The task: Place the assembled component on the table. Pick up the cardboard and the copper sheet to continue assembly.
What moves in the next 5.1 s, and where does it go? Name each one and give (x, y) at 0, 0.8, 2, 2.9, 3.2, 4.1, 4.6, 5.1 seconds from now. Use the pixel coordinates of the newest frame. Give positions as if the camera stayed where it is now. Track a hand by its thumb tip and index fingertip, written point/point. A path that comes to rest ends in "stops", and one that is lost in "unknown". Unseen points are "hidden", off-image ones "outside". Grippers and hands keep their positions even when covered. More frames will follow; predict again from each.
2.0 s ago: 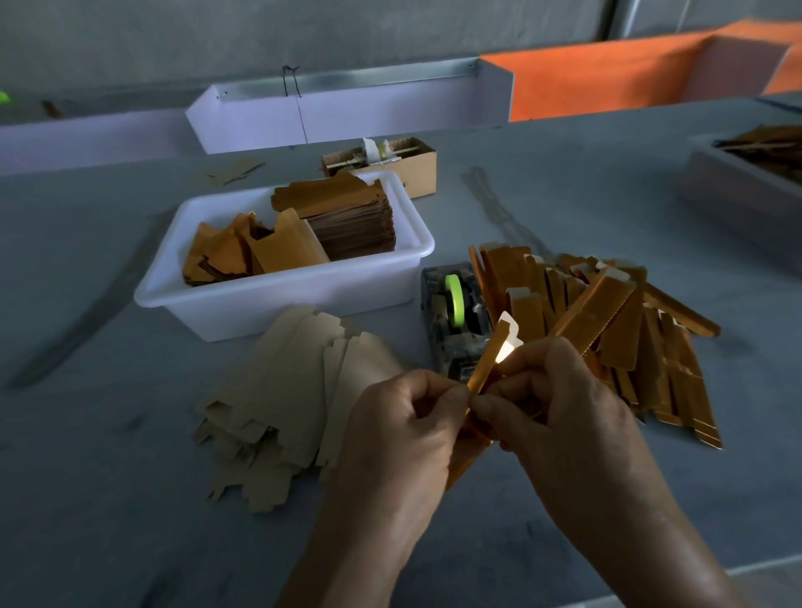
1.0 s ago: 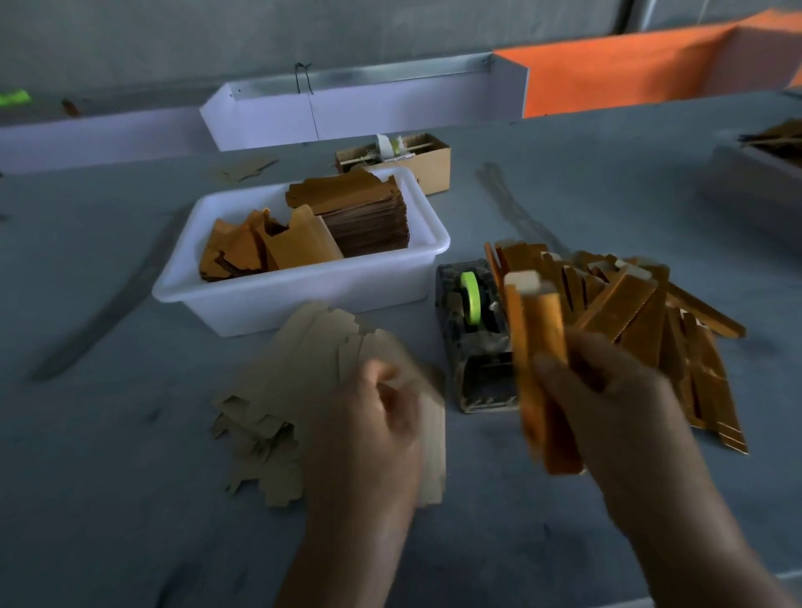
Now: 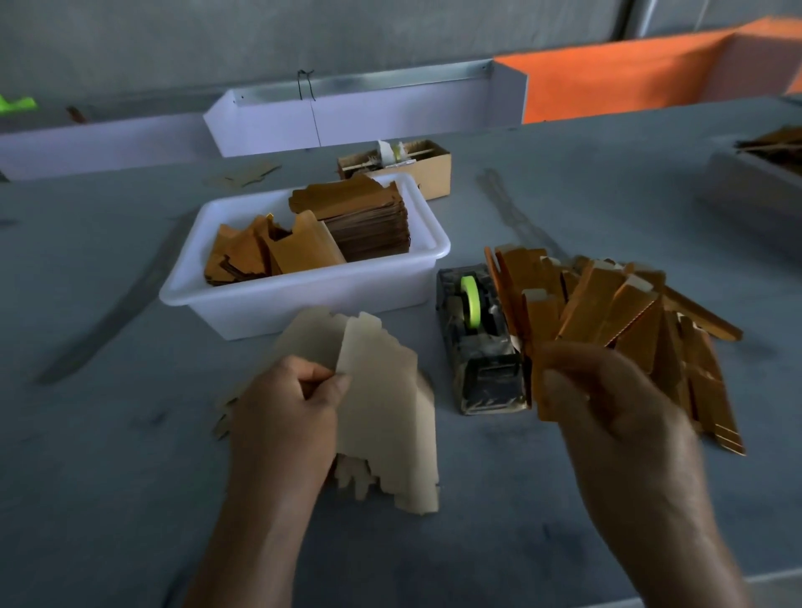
copper foil cardboard box: (378, 399) (452, 403) (476, 454) (498, 406) (497, 457) (451, 383) (448, 380) (485, 365)
left hand: (341, 363)/(338, 374) (485, 404)/(445, 372) (484, 425)/(496, 416) (549, 454)/(506, 421) (482, 436)/(480, 439) (437, 370)/(446, 378) (434, 370)/(437, 384) (470, 344)/(473, 350)
right hand: (546, 376)/(536, 354) (482, 413)/(456, 392) (467, 417)/(460, 406) (478, 407)/(466, 430) (493, 413)/(476, 428) (485, 344)/(480, 351) (491, 372)/(496, 385) (495, 375)/(494, 388)

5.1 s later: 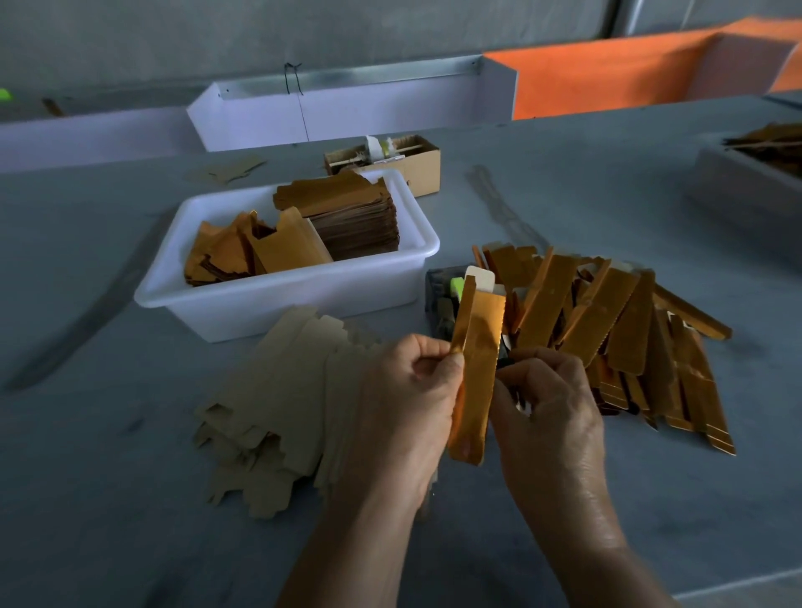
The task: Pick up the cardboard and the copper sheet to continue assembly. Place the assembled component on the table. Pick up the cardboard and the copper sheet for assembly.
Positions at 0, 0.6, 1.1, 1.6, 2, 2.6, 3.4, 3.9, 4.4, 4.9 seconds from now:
copper foil cardboard box: (475, 369) (482, 397) (487, 401) (494, 392) (495, 373) (573, 323) (597, 325) stops
copper foil cardboard box: hidden hidden hidden hidden (373, 378) (373, 378) (369, 420) (417, 406) (413, 417) (426, 423)
left hand: (460, 346)/(463, 353) (473, 382)/(480, 383) (486, 388)/(496, 389) (471, 385)/(491, 401) (475, 391)/(476, 391) (376, 395)/(330, 389) (317, 395)/(308, 385) (373, 397)/(379, 404) (429, 400)/(414, 387) (447, 388)/(467, 422)
right hand: (486, 377)/(485, 391) (491, 398)/(473, 396) (481, 394)/(505, 362) (476, 392)/(505, 376) (478, 413)/(520, 388) (579, 299)/(572, 303) (540, 382)/(531, 367) (428, 413)/(432, 393) (443, 422)/(443, 421) (451, 415)/(438, 410)

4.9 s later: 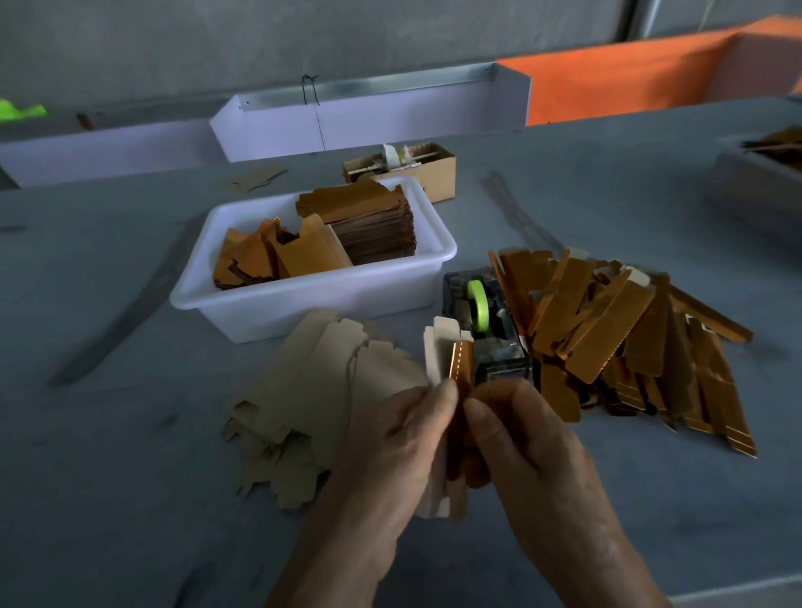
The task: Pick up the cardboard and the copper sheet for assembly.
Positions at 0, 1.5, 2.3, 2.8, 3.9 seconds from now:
copper foil cardboard box: (449, 414) (499, 439) (436, 390) (443, 404) (505, 371)
left hand: (466, 384)/(485, 418) (481, 439)/(479, 425) (420, 380)/(428, 385) (430, 390)/(434, 397) (497, 349)/(495, 357)
right hand: (471, 410)/(457, 406) (499, 405)/(484, 413) (495, 348)/(493, 363) (512, 341)/(514, 347) (528, 376)/(527, 381)

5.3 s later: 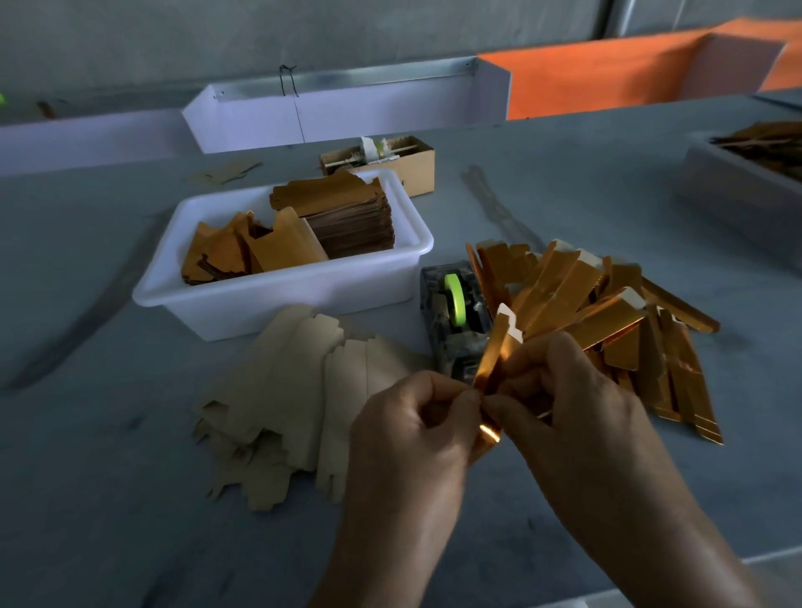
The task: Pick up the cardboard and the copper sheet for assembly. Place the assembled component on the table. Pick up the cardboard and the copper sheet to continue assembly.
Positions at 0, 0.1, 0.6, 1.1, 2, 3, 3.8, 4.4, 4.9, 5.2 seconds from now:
copper foil cardboard box: (493, 380) (504, 363) (480, 394) (574, 299) (509, 299) stops
copper foil cardboard box: (370, 370) (370, 370) (370, 370) (370, 370) (361, 405) (384, 385) (410, 397) (419, 419) (434, 450) (451, 427)
left hand: (477, 387)/(494, 407) (486, 392)/(500, 408) (458, 388)/(477, 396) (389, 404)/(326, 394) (332, 374)/(338, 375) (397, 386)/(375, 378) (416, 397)/(407, 378) (423, 397)/(449, 403) (429, 410)/(426, 413) (440, 407)/(431, 356)
right hand: (476, 393)/(501, 370) (474, 391)/(509, 366) (470, 405)/(469, 383) (605, 274)/(634, 246) (411, 403)/(427, 377) (420, 414)/(437, 386) (428, 414)/(439, 404) (437, 402)/(449, 387) (440, 409)/(443, 392) (446, 400)/(441, 393)

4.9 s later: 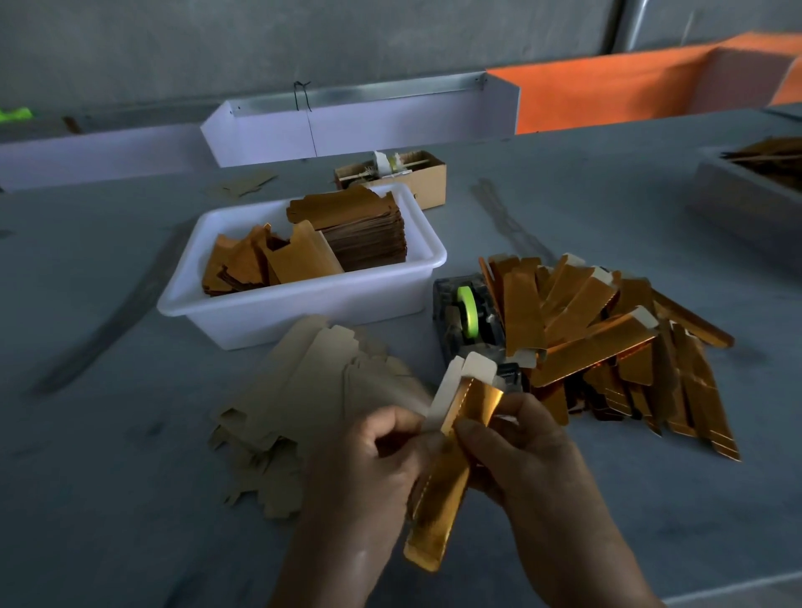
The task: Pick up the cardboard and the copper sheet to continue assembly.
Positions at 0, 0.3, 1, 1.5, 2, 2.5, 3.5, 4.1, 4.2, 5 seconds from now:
copper foil cardboard box: (451, 461) (468, 439) (471, 480) (422, 398) (458, 390) (446, 382) (498, 404) (502, 413) (499, 413) (494, 405)
left hand: (444, 422)/(441, 424) (455, 418)/(446, 368) (477, 461)/(463, 464) (408, 386)/(408, 392) (447, 378)/(452, 387) (443, 382)/(443, 385) (495, 390)/(495, 394) (515, 395)/(514, 412) (503, 395)/(508, 406) (491, 406)/(467, 396)
right hand: (455, 421)/(458, 404) (461, 412)/(456, 404) (468, 418)/(457, 438) (507, 355)/(501, 358) (478, 354)/(480, 364) (493, 376)/(498, 384) (506, 404)/(494, 403) (493, 400)/(515, 360) (491, 400)/(516, 372) (488, 404)/(506, 390)

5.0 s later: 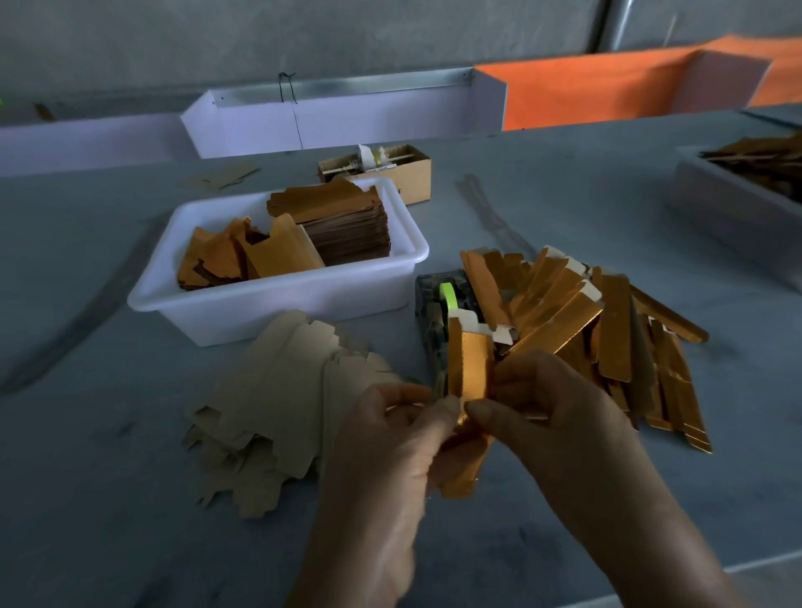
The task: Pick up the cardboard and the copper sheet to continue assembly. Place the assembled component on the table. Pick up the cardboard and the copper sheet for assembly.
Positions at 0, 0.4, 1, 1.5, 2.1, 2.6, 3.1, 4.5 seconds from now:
copper foil cardboard box: (466, 401) (565, 322) (551, 261) (566, 287) stops
copper foil cardboard box: (355, 382) (355, 382) (371, 431) (373, 427) (411, 391) (406, 386) (425, 383) (426, 442)
left hand: (467, 401)/(444, 391) (367, 400)/(339, 386) (340, 391)/(320, 391) (342, 386)/(326, 394) (386, 380)/(393, 385) (390, 402)/(405, 380) (440, 373)/(417, 353) (420, 406)/(423, 398)
right hand: (464, 399)/(483, 385) (573, 293)/(595, 262) (531, 296)/(542, 267) (533, 348)/(541, 327) (440, 400)/(432, 399) (440, 377)/(434, 378) (463, 395)/(455, 389) (431, 412)/(423, 401)

